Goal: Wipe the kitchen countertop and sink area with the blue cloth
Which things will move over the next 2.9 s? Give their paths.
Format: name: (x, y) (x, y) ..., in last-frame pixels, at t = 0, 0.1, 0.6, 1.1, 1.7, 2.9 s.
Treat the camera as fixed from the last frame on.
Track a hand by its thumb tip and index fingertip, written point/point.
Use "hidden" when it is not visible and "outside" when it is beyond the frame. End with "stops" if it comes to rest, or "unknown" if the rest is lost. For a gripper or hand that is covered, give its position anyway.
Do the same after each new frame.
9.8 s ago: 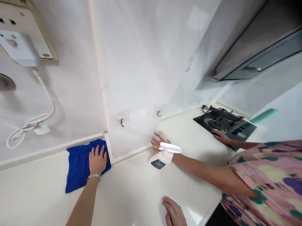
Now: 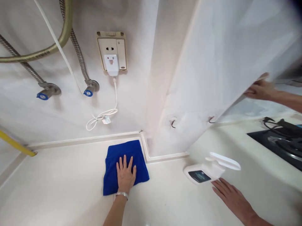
blue cloth: (125, 166) (126, 160) (128, 150) (104, 173) outside (156, 222)
left hand: (134, 167)/(132, 157) (135, 160)/(133, 151) (138, 146)/(135, 140) (112, 175)/(110, 165) outside outside/(169, 210)
right hand: (216, 211)/(207, 195) (220, 200)/(209, 189) (221, 192)/(207, 183) outside outside outside

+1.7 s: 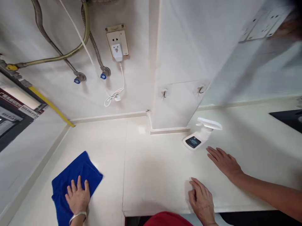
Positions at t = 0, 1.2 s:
blue cloth: (75, 187) (153, 167)
left hand: (85, 180)/(78, 178) (165, 175)/(163, 161)

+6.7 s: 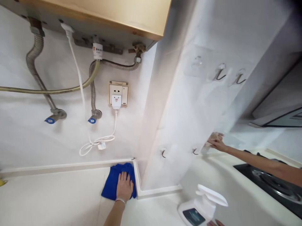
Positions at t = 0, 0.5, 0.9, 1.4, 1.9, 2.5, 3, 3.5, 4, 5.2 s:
blue cloth: (120, 181) outside outside outside hidden hidden outside outside outside outside
left hand: (131, 181)/(129, 174) outside/(136, 214) outside outside unknown

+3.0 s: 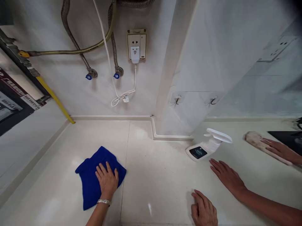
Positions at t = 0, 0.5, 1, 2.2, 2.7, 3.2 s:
blue cloth: (100, 175) (116, 149) (139, 164) (119, 192) (116, 179) (113, 169)
left hand: (114, 169)/(106, 163) (127, 145)/(122, 139) (150, 169)/(148, 157) (125, 197)/(120, 183) unknown

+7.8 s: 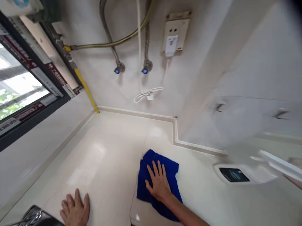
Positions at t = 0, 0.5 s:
blue cloth: (159, 183) (144, 135)
left hand: (94, 194)/(85, 187) (87, 200)/(77, 193)
right hand: (147, 179)/(148, 163) (135, 132)/(140, 126)

